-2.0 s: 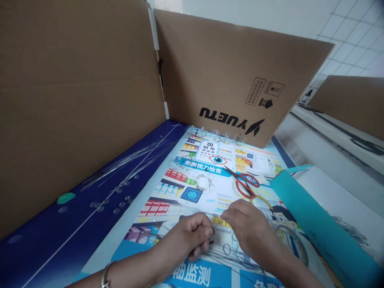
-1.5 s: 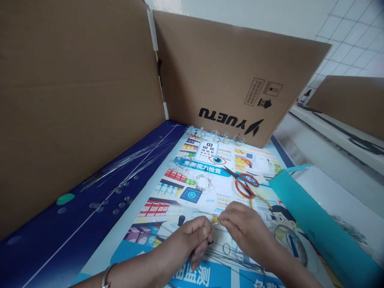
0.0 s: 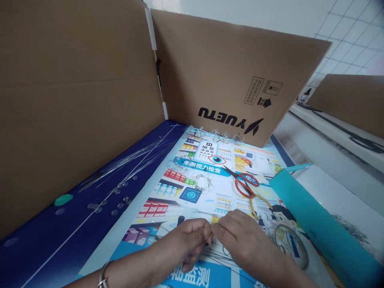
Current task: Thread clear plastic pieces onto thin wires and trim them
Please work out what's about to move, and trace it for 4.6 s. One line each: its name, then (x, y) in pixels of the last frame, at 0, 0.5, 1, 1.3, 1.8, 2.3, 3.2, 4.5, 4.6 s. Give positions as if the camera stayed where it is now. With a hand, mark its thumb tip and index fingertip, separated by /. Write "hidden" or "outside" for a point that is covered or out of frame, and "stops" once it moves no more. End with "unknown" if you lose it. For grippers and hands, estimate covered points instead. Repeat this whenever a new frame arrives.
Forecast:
thin wire with clear plastic piece: (212, 229) (209, 216) (210, 216) (211, 219) (219, 244) (215, 225) (209, 211) (207, 205) (207, 206)
left hand: (212, 225)/(208, 243) (200, 206)/(210, 221) (203, 209)/(205, 230) (206, 213)/(209, 229) (219, 239)/(215, 254) (211, 224)/(208, 239) (198, 212)/(203, 216) (202, 204)/(204, 207) (204, 206)/(206, 208)
right hand: (221, 233)/(213, 233) (229, 218)/(219, 218) (229, 221)/(218, 216) (228, 223)/(216, 219) (231, 242)/(236, 254) (226, 225)/(225, 232) (217, 212)/(218, 220) (216, 205)/(213, 212) (216, 205)/(213, 212)

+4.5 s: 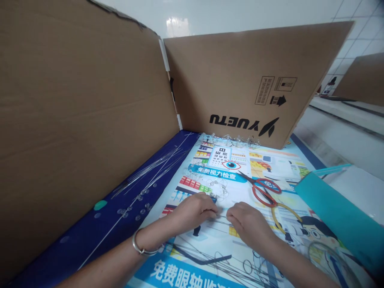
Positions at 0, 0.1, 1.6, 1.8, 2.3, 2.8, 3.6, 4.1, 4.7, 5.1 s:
left hand: (217, 213)/(220, 216) (219, 215)/(221, 217) (219, 216)/(219, 221) (218, 217)/(218, 221) (217, 216)/(217, 220) (216, 215)/(218, 219) (211, 215)/(214, 222) stops
right hand: (232, 215)/(229, 222) (232, 215)/(229, 222) (237, 221)/(237, 225) (236, 221)/(237, 225) (238, 221)/(235, 223) (232, 223)/(233, 225) (234, 217)/(233, 221) (233, 218)/(229, 215) (234, 216)/(232, 221) (233, 218)/(231, 222)

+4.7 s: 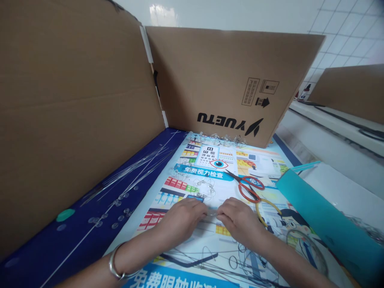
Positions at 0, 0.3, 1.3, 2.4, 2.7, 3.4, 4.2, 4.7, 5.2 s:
red-handled scissors: (243, 181) (243, 181) (245, 184) (235, 215) (242, 213) (325, 220) (382, 235) (373, 228) (364, 224)
thin wire with clear plastic piece: (212, 214) (212, 215) (212, 210) (210, 204) (216, 204) (282, 191) (317, 188) (328, 192) (342, 194)
left hand: (201, 214)/(202, 218) (201, 215)/(201, 220) (206, 212)/(205, 219) (208, 208)/(205, 215) (215, 209)/(210, 215) (270, 192)/(267, 197) (307, 185)/(301, 193) (320, 188)/(315, 194) (334, 195)/(327, 198)
right hand: (221, 214)/(219, 219) (220, 215)/(218, 220) (255, 191)/(245, 182) (225, 219)/(223, 214) (232, 215)/(228, 212) (302, 213)/(298, 215) (355, 227)/(335, 221) (346, 218)/(335, 220) unknown

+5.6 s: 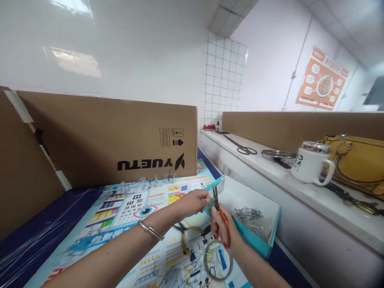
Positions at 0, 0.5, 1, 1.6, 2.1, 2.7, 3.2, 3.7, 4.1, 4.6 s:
red-handled scissors: (218, 214) (219, 214) (221, 214) (219, 217) (219, 215) (219, 215) (181, 240) (154, 241) (121, 245) (121, 245)
thin wire with clear plastic piece: (212, 199) (209, 200) (209, 196) (213, 199) (212, 202) (209, 202) (137, 248) (118, 257) (122, 254) (119, 267)
left hand: (208, 203)/(207, 206) (206, 204)/(203, 207) (209, 202)/(204, 204) (212, 203)/(207, 205) (209, 207)/(207, 209) (209, 205)/(205, 208) (133, 242)/(132, 251) (114, 262)/(114, 269) (115, 264)/(114, 270) (109, 271)/(114, 276)

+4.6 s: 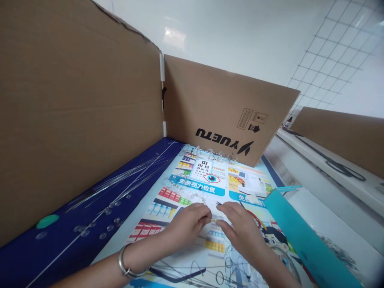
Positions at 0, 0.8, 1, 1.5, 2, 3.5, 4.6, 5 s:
thin wire with clear plastic piece: (214, 221) (214, 209) (213, 213) (211, 221) (211, 224) (204, 223) (212, 218) (211, 221)
left hand: (206, 219)/(209, 225) (211, 212)/(214, 207) (211, 212)/(216, 208) (212, 215)/(214, 215) (213, 219)/(213, 222) (204, 222)/(201, 225) (211, 218)/(209, 219) (213, 224)/(210, 211)
right hand: (221, 221)/(217, 211) (222, 213)/(220, 220) (217, 217)/(216, 226) (214, 222)/(211, 232) (209, 231)/(205, 239) (213, 240)/(210, 243) (217, 219)/(217, 214) (211, 224)/(207, 223)

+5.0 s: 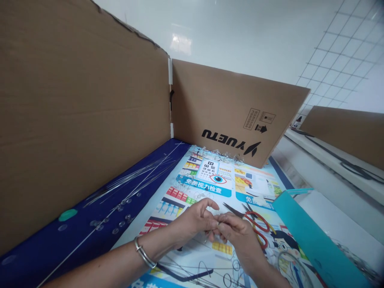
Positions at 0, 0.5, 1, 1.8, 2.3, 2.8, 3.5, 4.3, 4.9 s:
left hand: (220, 224)/(217, 211) (215, 208)/(214, 206) (212, 217)/(213, 217) (217, 236)/(216, 232) (219, 233)/(215, 234) (219, 232)/(214, 229) (220, 234)/(215, 232) (216, 216)/(214, 216) (217, 217)/(214, 218)
right hand: (219, 225)/(214, 223) (221, 225)/(220, 228) (218, 229)/(216, 232) (217, 227)/(220, 230) (219, 223)/(218, 227) (222, 221)/(220, 224) (221, 222)/(220, 225) (222, 234)/(219, 239) (219, 235)/(220, 240)

